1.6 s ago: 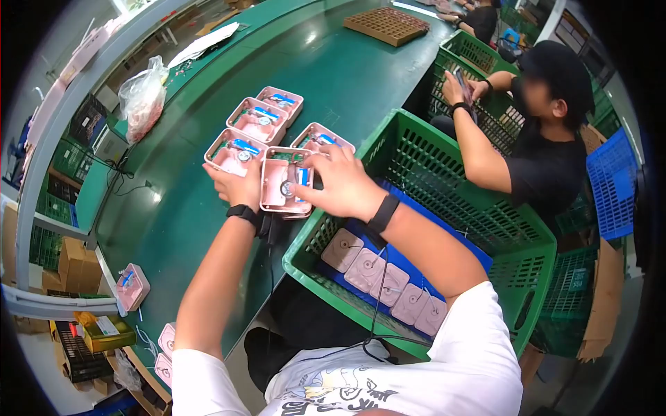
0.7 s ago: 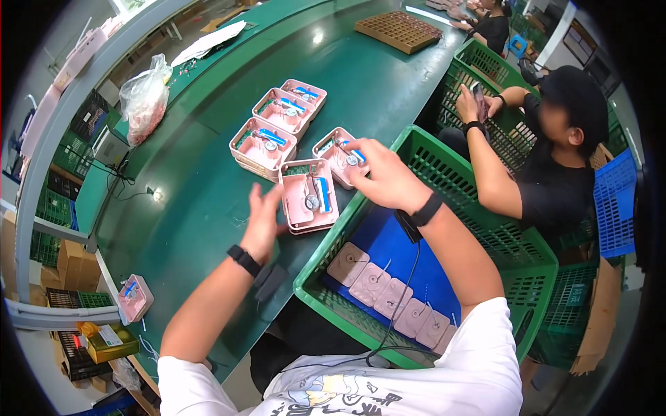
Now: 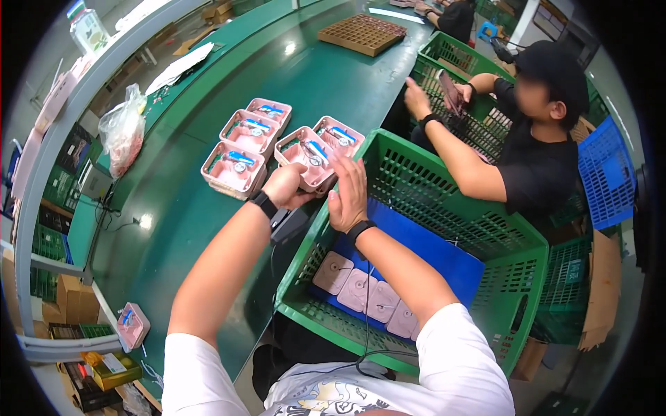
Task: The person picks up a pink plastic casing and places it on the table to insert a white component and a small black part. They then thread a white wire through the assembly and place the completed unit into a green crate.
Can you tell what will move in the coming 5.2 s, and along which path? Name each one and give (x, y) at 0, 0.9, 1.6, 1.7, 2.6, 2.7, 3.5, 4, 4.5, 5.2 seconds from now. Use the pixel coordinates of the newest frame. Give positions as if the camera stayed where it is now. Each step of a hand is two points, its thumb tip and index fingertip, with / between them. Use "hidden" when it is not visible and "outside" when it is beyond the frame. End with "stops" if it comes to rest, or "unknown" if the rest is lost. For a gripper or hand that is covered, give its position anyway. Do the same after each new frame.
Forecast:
pink casing with blue battery: (306, 156) (319, 130) (319, 130) (326, 132) (330, 108) stops
pink plastic casing: (310, 179) (307, 146) (307, 146) (310, 145) (326, 127) stops
stack of pink casings with blue batteries: (233, 171) (228, 169) (277, 106) stops
stack of pink casings with blue batteries: (250, 133) (243, 131) (293, 80) stops
pink casing with blue battery: (270, 112) (264, 111) (307, 68) stops
pink casing with blue battery: (338, 138) (350, 108) stops
pink casing with wire and battery: (176, 377) (176, 377) (176, 377) (176, 377) (176, 377) (176, 377) (176, 377) (201, 354) (223, 345) (224, 342)
pink casing with wire and battery: hidden hidden hidden hidden hidden hidden (182, 400) (187, 374) (199, 365) (200, 366)
left hand: (302, 164)/(310, 166) (220, 166)/(208, 174) (267, 126)/(261, 137) (287, 130)/(296, 153) (276, 159)/(276, 153) (239, 220)/(241, 206) (206, 389)/(177, 384) (224, 365)/(202, 354) (243, 352)/(209, 336) (252, 349)/(206, 329)
right hand: (329, 190)/(333, 156) (324, 191)/(322, 170) (323, 194)/(324, 176) (329, 196)/(328, 178) (325, 193)/(327, 178) (323, 191)/(325, 176) (346, 154)/(346, 146) (231, 344)/(232, 327) (214, 324)/(218, 313) (218, 322)/(210, 311)

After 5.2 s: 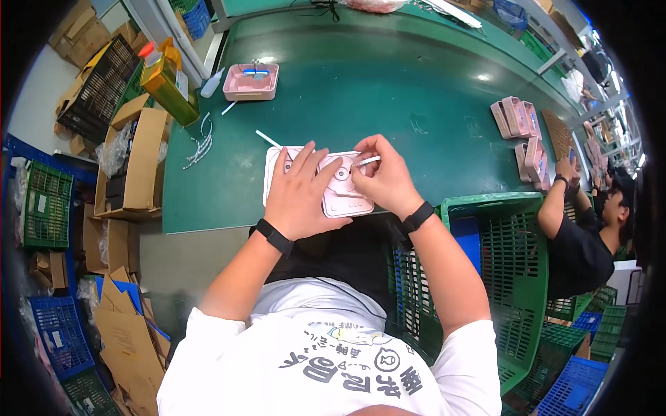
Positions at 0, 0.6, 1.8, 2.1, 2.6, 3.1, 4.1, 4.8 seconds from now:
left hand: (344, 216)/(338, 159) (345, 220)/(342, 163) (343, 219)/(341, 161) (346, 196)/(336, 161) (351, 163)/(338, 165) (342, 181)/(344, 165) (341, 183)/(345, 168) (344, 178)/(345, 164)
right hand: (353, 168)/(358, 154) (358, 174)/(360, 155) (356, 174)/(355, 147) (357, 174)/(358, 140) (352, 175)/(355, 160) (358, 173)/(367, 171) (359, 176)/(363, 170) (355, 177)/(358, 168)

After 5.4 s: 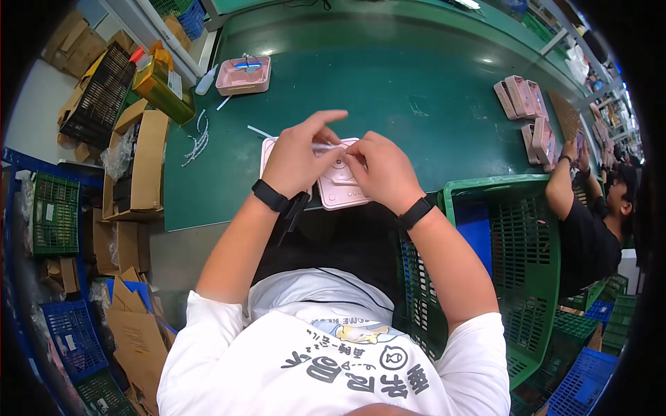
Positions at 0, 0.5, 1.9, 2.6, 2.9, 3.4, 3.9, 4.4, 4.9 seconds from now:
left hand: (343, 146)/(340, 136) (331, 147)/(328, 145) (333, 197)/(327, 176) (330, 211)/(338, 164) (332, 210)/(341, 171) (325, 202)/(341, 165) (344, 177)/(343, 169) (346, 176)/(342, 174) (344, 181)/(343, 148)
right hand: (348, 158)/(352, 156) (359, 166)/(349, 156) (361, 168)/(346, 159) (351, 178)/(358, 170) (356, 173)/(359, 163) (356, 170)/(361, 160) (358, 171)/(372, 170) (359, 161)/(369, 168) (362, 156)/(367, 160)

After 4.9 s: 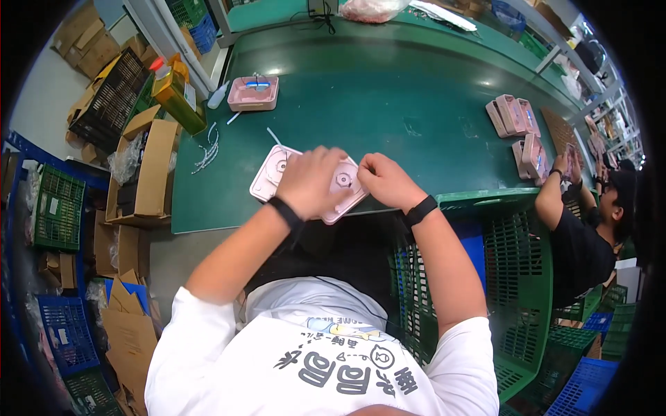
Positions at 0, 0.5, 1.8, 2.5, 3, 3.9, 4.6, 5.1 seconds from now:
pink casing with wire and battery: (338, 188) (318, 178) (461, 154) (505, 148) stops
pink casing with wire and battery: (278, 175) (278, 175) (278, 175) (280, 176) (323, 193) (323, 193) (325, 195) (332, 193)
left hand: (341, 194)/(340, 163) (289, 133)/(325, 138) (78, 340)/(171, 282) (281, 214)/(264, 165) (324, 223)/(297, 152) (327, 221)/(287, 154) (329, 224)/(296, 159) (330, 223)/(299, 161)
right hand: (358, 172)/(363, 176) (330, 198)/(326, 137) (459, 165)/(473, 163) (487, 152)/(496, 146) (320, 179)/(325, 159) (329, 179)/(329, 170) (332, 180)/(335, 169) (338, 181)/(340, 171)

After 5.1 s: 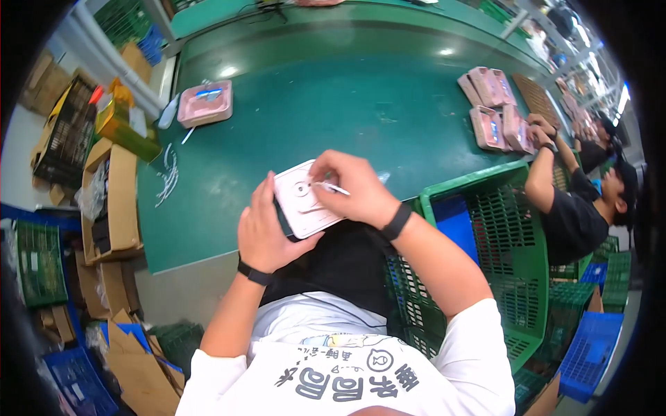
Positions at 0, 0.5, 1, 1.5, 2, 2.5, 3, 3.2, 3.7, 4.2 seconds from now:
left hand: (313, 232)/(269, 173) (316, 234)/(279, 175) (309, 190)/(300, 173) (297, 180)/(290, 175) (288, 184)/(286, 179) (296, 214)/(287, 200) (314, 243)/(293, 194) (308, 243)/(293, 190) (307, 244)/(300, 189) (302, 244)/(305, 193)
right hand: (315, 188)/(315, 176) (314, 184)/(317, 172) (316, 187)/(314, 164) (310, 184)/(312, 166) (308, 185)/(315, 174) (315, 195)/(302, 189) (311, 208)/(308, 199) (302, 213)/(308, 206) (313, 207)/(325, 204) (322, 214)/(328, 206)

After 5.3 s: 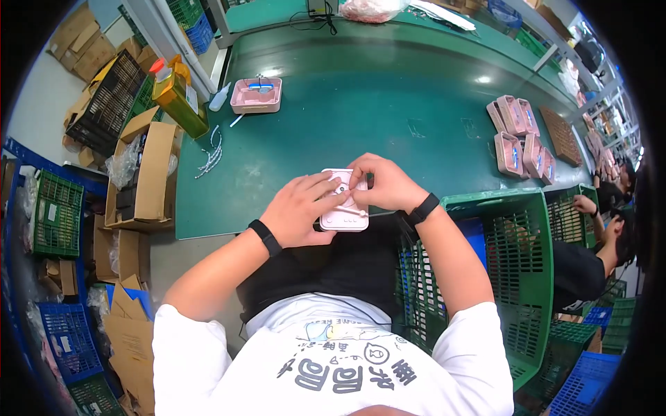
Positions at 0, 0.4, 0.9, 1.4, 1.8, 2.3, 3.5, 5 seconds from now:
pink casing with wire and battery: (343, 200) (331, 203) (334, 198) (330, 202) (336, 190) (517, 157) (525, 161) (525, 161)
pink casing with white wire: hidden hidden hidden hidden hidden hidden (415, 348) (272, 182)
pink casing with white wire: hidden hidden hidden hidden hidden hidden (417, 371) (327, 191)
left hand: (330, 229)/(346, 194) (330, 212)/(331, 199) (335, 209)/(330, 203) (331, 220)/(328, 182) (292, 164)/(324, 174) (319, 210)/(323, 204) (309, 213)/(311, 212) (244, 211)/(234, 192)
right hand: (355, 199)/(355, 189) (350, 205)/(359, 197) (353, 209)/(358, 201) (352, 213)/(346, 187) (350, 211)/(351, 153) (506, 147)/(529, 152) (426, 342)/(432, 347) (260, 142)/(280, 146)

